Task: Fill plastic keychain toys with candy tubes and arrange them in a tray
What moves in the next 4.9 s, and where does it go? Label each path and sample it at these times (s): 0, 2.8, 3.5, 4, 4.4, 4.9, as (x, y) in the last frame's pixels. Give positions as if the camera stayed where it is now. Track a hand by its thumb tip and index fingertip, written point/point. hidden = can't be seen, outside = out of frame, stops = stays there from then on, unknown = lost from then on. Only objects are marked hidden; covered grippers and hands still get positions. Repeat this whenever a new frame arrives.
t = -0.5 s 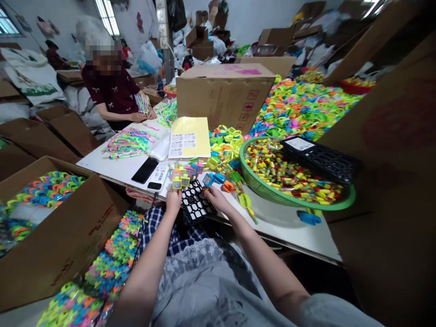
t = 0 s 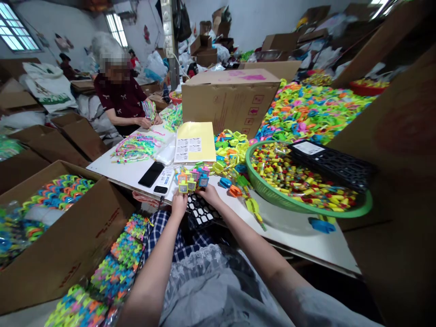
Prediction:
yellow keychain toy: (252, 206) (252, 206) (247, 198) (212, 181) (209, 183) (207, 182)
left hand: (185, 193)/(187, 190) (193, 227)/(207, 234) (189, 197)/(188, 192) stops
right hand: (196, 191)/(195, 188) (206, 195)/(204, 190) (243, 207)/(241, 208) (203, 190)/(201, 188) (203, 190)/(200, 188) (201, 191)/(197, 187)

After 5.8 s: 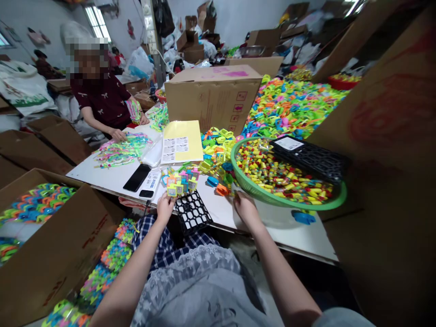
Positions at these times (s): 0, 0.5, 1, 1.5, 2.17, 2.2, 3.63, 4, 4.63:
orange keychain toy: (222, 190) (217, 177) (205, 183) (195, 186) (196, 186) (196, 185) (196, 182) stops
blue keychain toy: hidden hidden hidden (166, 181) (166, 181) (166, 181) (166, 172) (139, 157) (173, 202)
left hand: (175, 197)/(176, 197) (174, 197)/(176, 197) (175, 198)/(176, 197) (175, 198)/(177, 197) (175, 200)/(178, 197) (175, 200)/(178, 197) (162, 169)/(166, 170) (151, 164)/(152, 164) (178, 206)/(175, 205)
right hand: (235, 199)/(231, 194) (207, 189)/(206, 190) (196, 191)/(194, 189) (195, 192)/(191, 191) (193, 194)/(191, 191) (193, 194)/(191, 191) (219, 187)/(217, 179) (218, 183)/(218, 186) (213, 198)/(211, 200)

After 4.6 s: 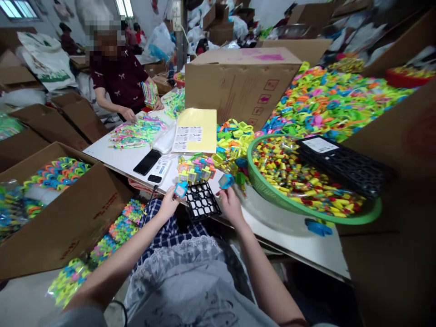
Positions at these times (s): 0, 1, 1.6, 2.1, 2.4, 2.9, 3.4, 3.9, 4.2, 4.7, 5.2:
black plastic grid tray: (201, 196) (201, 196) (201, 196) (196, 201) (194, 201) (193, 201) (196, 197) (197, 197) (197, 199) (198, 198) (202, 196)
blue keychain toy: (225, 182) (216, 191) (213, 191) (206, 180) (201, 182) (197, 184) stops
left hand: (185, 195)/(182, 193) (190, 191)/(188, 190) stops
right hand: (221, 191)/(219, 193) (212, 200)/(209, 201) (210, 199)/(208, 202) (200, 189)/(198, 188) (193, 189)/(190, 186) (193, 190)/(188, 189) (190, 191)/(188, 187) (192, 191)/(190, 192) (190, 193)/(189, 193) (191, 193)/(192, 191) (240, 192)/(243, 187)

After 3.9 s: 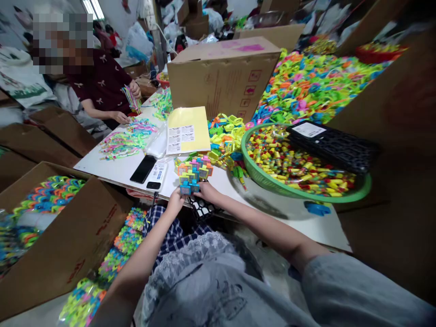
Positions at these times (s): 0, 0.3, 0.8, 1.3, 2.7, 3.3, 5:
green keychain toy: (238, 172) (238, 172) (238, 172) (239, 173) (202, 182) (195, 186) (202, 182)
right hand: (193, 193)/(191, 194) (191, 196)/(190, 195) (192, 195)/(192, 192) (240, 186)/(242, 181) (199, 190)/(196, 189) (197, 191)/(196, 190) (226, 188)/(225, 189)

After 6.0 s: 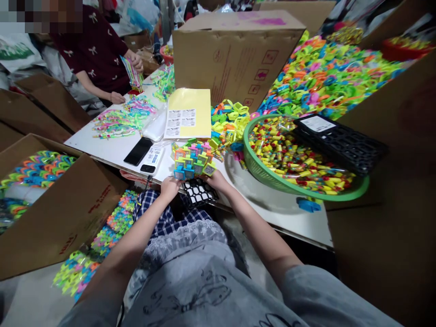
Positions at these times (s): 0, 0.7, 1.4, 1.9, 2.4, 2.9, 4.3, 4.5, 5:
left hand: (180, 181)/(180, 181) (179, 186)/(182, 188) (202, 168)/(202, 166) (199, 168)/(199, 157) (182, 180)/(177, 178) (182, 178)/(183, 179) stops

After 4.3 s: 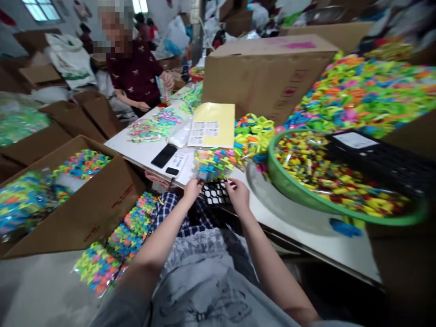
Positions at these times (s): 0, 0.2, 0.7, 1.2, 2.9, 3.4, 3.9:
yellow keychain toy: hidden hidden hidden (245, 158) (238, 175) stops
right hand: (225, 182)/(225, 179) (220, 180)/(222, 178) (221, 181)/(220, 180) (242, 165)/(240, 163) (227, 181)/(224, 181) unknown

